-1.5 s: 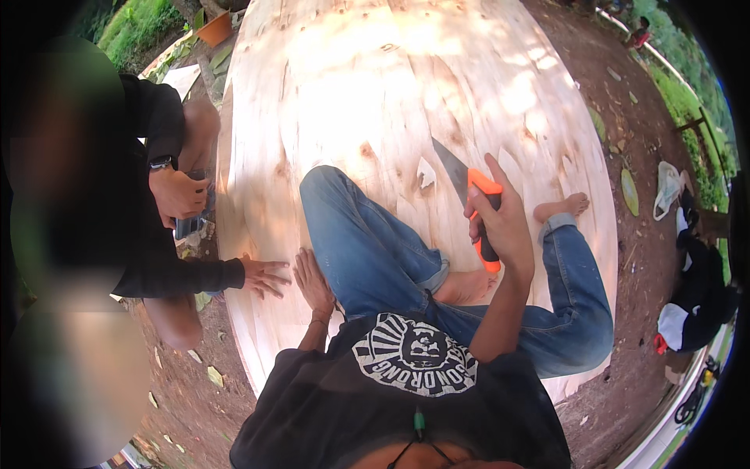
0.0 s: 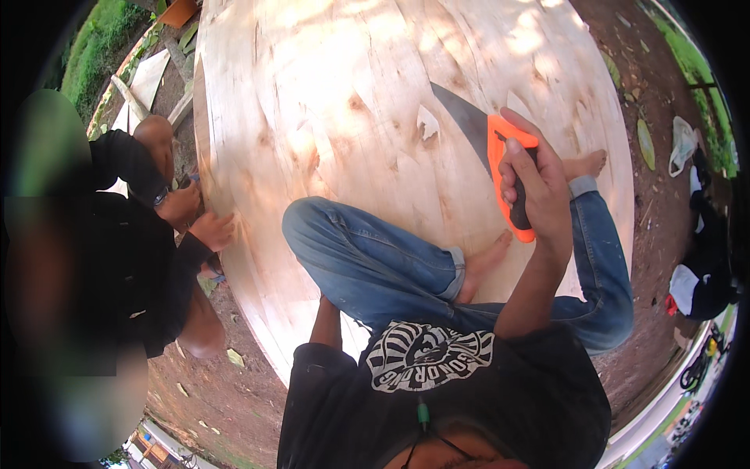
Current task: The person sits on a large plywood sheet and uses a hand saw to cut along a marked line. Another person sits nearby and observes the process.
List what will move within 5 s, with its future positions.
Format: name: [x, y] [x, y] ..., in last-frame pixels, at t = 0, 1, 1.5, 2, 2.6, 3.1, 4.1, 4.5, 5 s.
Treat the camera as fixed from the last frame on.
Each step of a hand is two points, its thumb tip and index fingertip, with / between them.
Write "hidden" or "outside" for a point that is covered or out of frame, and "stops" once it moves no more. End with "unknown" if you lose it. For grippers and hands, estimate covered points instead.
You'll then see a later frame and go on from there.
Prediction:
hand saw with orange handle: [492, 147] [472, 182] [473, 171] [479, 180] [476, 177] [477, 192] [472, 176] [472, 179] [477, 188]
left hand: [328, 243]/[305, 229] [320, 246]/[302, 231] [327, 240]/[304, 225] [329, 240]/[304, 225] [313, 199]/[305, 184] [434, 185]/[398, 130] [438, 184]/[403, 129] unknown
right hand: [508, 141]/[499, 119] [478, 216]/[487, 185] [478, 208]/[486, 178] [483, 213]/[492, 184] [480, 209]/[489, 180] [485, 224]/[491, 197] [485, 210]/[487, 185] [487, 200]/[488, 176] [486, 217]/[489, 192]

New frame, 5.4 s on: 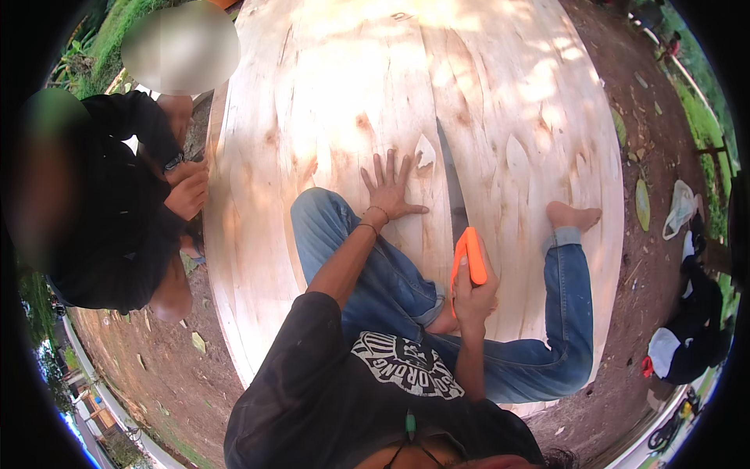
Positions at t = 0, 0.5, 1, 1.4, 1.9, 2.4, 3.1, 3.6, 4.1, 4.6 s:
hand saw with orange handle: [461, 223] [458, 197] [460, 199] [460, 203] [464, 231] [459, 204] [462, 211] [460, 224] [462, 221] [463, 211]
right hand: [463, 252]/[474, 228] [458, 230]/[468, 209] [460, 238]/[470, 216] [461, 242]/[471, 217] [467, 256]/[479, 232] [465, 249]/[475, 225] [464, 252]/[474, 228] [461, 257]/[473, 230] [464, 251]/[474, 228] [465, 248]/[474, 226]

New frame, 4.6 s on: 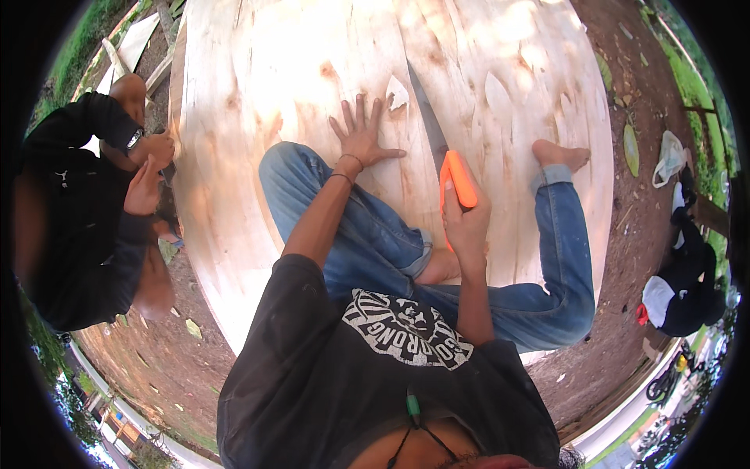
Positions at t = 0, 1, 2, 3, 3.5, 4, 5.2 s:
hand saw with orange handle: [443, 151] [444, 156] [440, 152] [445, 188] [443, 168] [443, 155] [447, 217]
right hand: [448, 191]/[456, 166] [449, 196]/[456, 175] [447, 192]/[453, 171] [449, 218]/[457, 195] [451, 200]/[457, 177] [448, 194]/[454, 173] [452, 247]/[463, 220]

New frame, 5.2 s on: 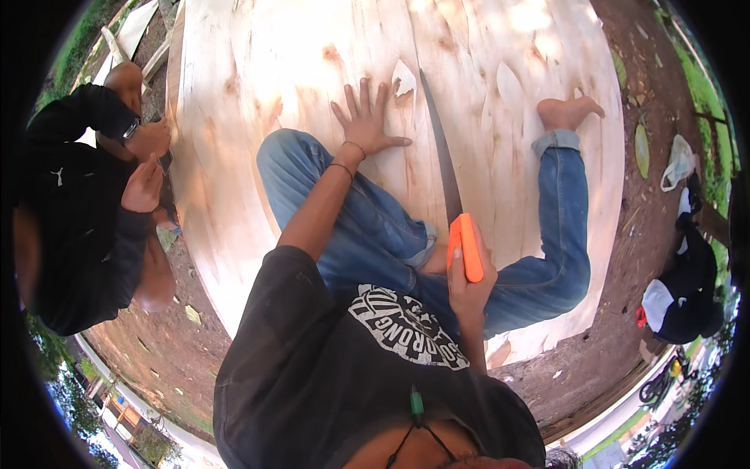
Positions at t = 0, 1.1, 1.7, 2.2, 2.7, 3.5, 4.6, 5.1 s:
hand saw with orange handle: [455, 206] [444, 193] [447, 152] [456, 179] [452, 198] [455, 195] [454, 186] [457, 185]
right hand: [458, 238]/[471, 210] [457, 227]/[468, 200] [452, 197]/[460, 172] [460, 215]/[472, 188] [455, 232]/[464, 206] [462, 228]/[472, 203] [458, 223]/[468, 198] [463, 228]/[472, 203]

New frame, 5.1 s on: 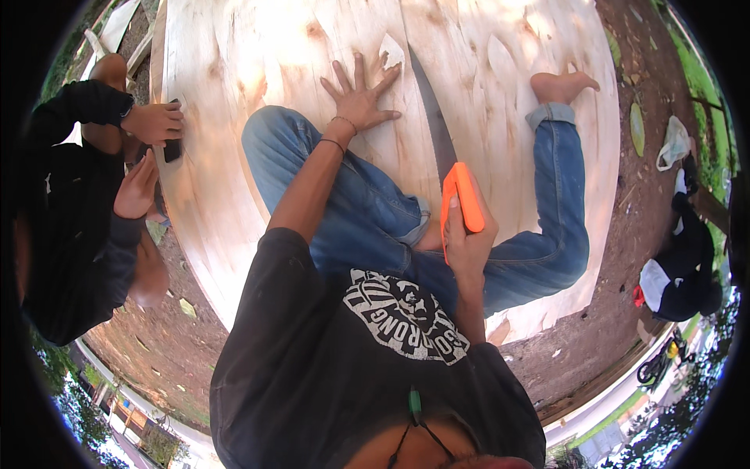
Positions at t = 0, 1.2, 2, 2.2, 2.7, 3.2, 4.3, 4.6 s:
hand saw with orange handle: [449, 163] [446, 173] [451, 177] [451, 190] [445, 170] [451, 191] [452, 188] [456, 196]
right hand: [456, 207]/[465, 182] [454, 214]/[465, 185] [457, 218]/[467, 188] [457, 225]/[470, 194] [454, 217]/[463, 189] [460, 217]/[470, 187] [457, 230]/[468, 201] [461, 236]/[471, 209]

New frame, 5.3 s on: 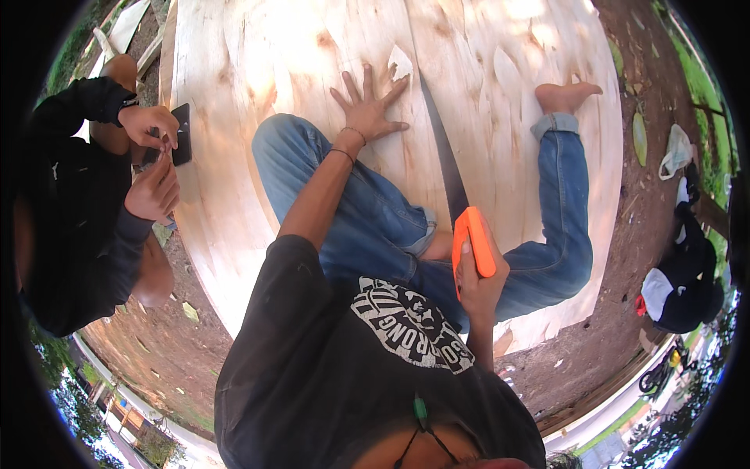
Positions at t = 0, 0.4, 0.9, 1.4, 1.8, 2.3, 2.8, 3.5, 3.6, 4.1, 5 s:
hand saw with orange handle: [459, 205] [464, 213] [454, 184] [458, 196] [458, 211] [455, 199] [451, 200] [456, 228] [445, 220] [452, 199] [460, 241]
right hand: [466, 242]/[476, 216] [468, 244]/[478, 218] [452, 220]/[467, 192] [460, 238]/[470, 208] [461, 246]/[471, 214] [452, 244]/[467, 208] [447, 256]/[462, 216] [451, 281]/[471, 236] [448, 275]/[467, 229] [446, 255]/[464, 215] [456, 282]/[475, 243]

